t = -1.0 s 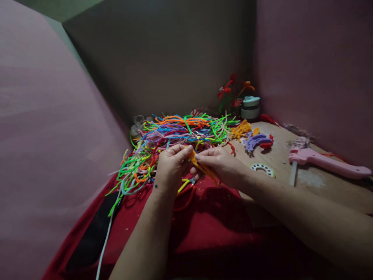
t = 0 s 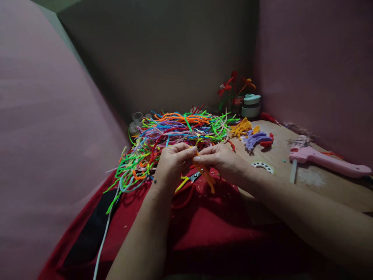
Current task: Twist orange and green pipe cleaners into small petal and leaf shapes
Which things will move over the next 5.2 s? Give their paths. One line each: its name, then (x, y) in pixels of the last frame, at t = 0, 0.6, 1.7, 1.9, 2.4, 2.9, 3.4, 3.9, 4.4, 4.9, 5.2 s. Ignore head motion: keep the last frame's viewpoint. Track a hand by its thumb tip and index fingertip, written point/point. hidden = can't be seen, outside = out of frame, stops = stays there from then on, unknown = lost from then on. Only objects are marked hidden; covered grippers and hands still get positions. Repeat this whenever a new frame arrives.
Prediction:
orange pipe cleaner petal: (199, 163) (205, 146) (207, 141) (206, 141) (203, 142) (202, 144) (201, 146) (201, 147) (203, 146) stops
left hand: (198, 148)/(194, 155) (209, 155)/(206, 160) (201, 157)/(205, 148) (205, 155)/(208, 152) (207, 156)/(210, 155) (198, 153)/(199, 158) (199, 155)/(199, 160) (203, 159)/(203, 162) (204, 154)/(204, 145) (204, 150)/(199, 157) (202, 151)/(197, 156)
right hand: (194, 161)/(199, 167) (200, 146)/(206, 151) (207, 143)/(212, 145) (207, 145)/(210, 145) (204, 150)/(206, 148) (204, 152)/(208, 152) (206, 152)/(207, 153) (204, 154)/(204, 156) (203, 152)/(208, 153) (203, 154)/(208, 156) (200, 150)/(205, 153)

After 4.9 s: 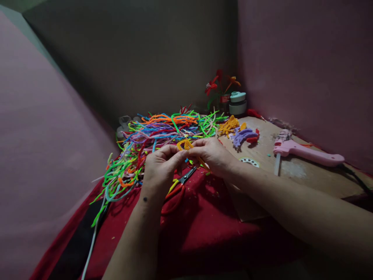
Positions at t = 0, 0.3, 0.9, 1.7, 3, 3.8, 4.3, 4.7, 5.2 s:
left hand: (188, 152)/(184, 160) (187, 153)/(182, 159) (191, 163)/(190, 154) (191, 154)/(190, 161) (185, 151)/(182, 154) (187, 152)/(184, 152) (188, 151)/(185, 148) (188, 152)/(186, 149) (187, 159)/(184, 160)
right hand: (189, 156)/(194, 157) (186, 152)/(191, 155) (186, 151)/(192, 155) (187, 149)/(192, 154) (186, 144)/(188, 146) (182, 150)/(187, 156) (184, 146)/(189, 149) (185, 147)/(186, 144) (184, 148)/(188, 151)

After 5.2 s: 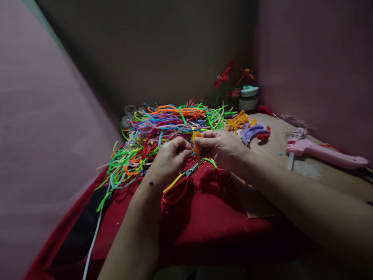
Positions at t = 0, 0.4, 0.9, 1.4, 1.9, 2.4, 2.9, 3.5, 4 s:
orange pipe cleaner petal: (196, 142) (193, 143) (191, 148) (193, 149) (192, 151) (190, 155) (191, 159) (191, 159) (188, 150)
left hand: (194, 151)/(192, 152) (193, 151)/(190, 152) (192, 147)/(193, 140) (193, 146)/(191, 148) (191, 148)/(190, 152) (191, 157)/(191, 163) (188, 151)/(187, 155) (192, 151)/(191, 156) (189, 149)/(193, 152)
right hand: (194, 139)/(197, 142) (191, 148)/(192, 143) (191, 152)/(195, 149) (187, 156)/(196, 160) (191, 159)/(193, 162) (191, 168)/(194, 170) (187, 155)/(191, 159) (190, 161)/(191, 164) (187, 161)/(191, 162)

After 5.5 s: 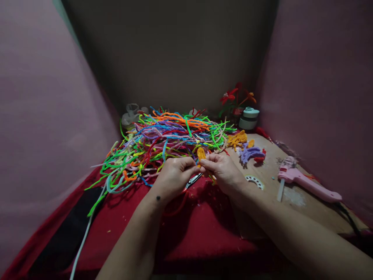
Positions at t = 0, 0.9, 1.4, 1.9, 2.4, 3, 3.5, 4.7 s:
orange pipe cleaner petal: (202, 157) (198, 161) (195, 167) (195, 173) (193, 166) (200, 157) (208, 153) (204, 156)
left hand: (202, 168)/(196, 178) (199, 162)/(199, 160) (194, 161)/(196, 164) (198, 164)/(193, 168) (198, 167)/(194, 170) (202, 171)/(197, 175) (188, 154)/(188, 158) (199, 158)/(198, 160)
right hand: (198, 160)/(203, 169) (192, 168)/(198, 174) (192, 174)/(198, 181) (190, 179)/(195, 184) (191, 175)/(195, 181) (196, 163)/(202, 168) (203, 153)/(205, 155) (203, 155)/(205, 162)

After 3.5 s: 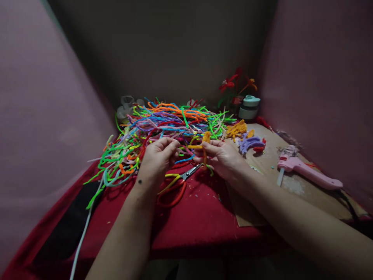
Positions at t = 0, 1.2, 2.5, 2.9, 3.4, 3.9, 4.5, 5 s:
orange pipe cleaner petal: (205, 143) (200, 146) (205, 142) (202, 145) (202, 147) (200, 149) (200, 150) (203, 145)
scissors with red and yellow handles: (178, 181) (178, 181) (178, 184) (164, 179) (174, 172) (176, 171) (179, 178) (175, 181)
left hand: (184, 145)/(184, 149) (195, 149)/(194, 151) (168, 191)/(174, 192) (157, 188)/(161, 172) (160, 179)/(168, 164) (163, 181)/(169, 167) (171, 182)/(175, 173) (170, 185)/(172, 181)
right hand: (199, 144)/(201, 146) (199, 145)/(202, 153) (206, 145)/(207, 148) (203, 149)/(207, 151) (203, 152)/(208, 154) (203, 152)/(205, 154) (204, 152)/(206, 154) (203, 149)/(205, 150)

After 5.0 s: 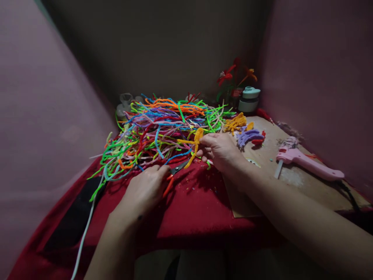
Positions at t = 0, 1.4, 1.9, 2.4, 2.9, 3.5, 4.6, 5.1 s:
orange pipe cleaner petal: (198, 139) (189, 147) (188, 148) (188, 149) (191, 141) (193, 141) (193, 139) (189, 143)
left hand: (167, 179)/(169, 175) (190, 139)/(189, 144) (188, 139)/(188, 140) (190, 142)/(187, 146) (196, 151)/(190, 155) (191, 150)/(182, 158) (193, 147)/(188, 153) (194, 144)/(191, 146)
right hand: (198, 143)/(200, 144) (187, 152)/(192, 158) (187, 154)/(192, 157) (186, 155)/(189, 159) (189, 145)/(194, 152) (190, 145)/(193, 152) (193, 144)/(197, 154) (190, 150)/(191, 158)

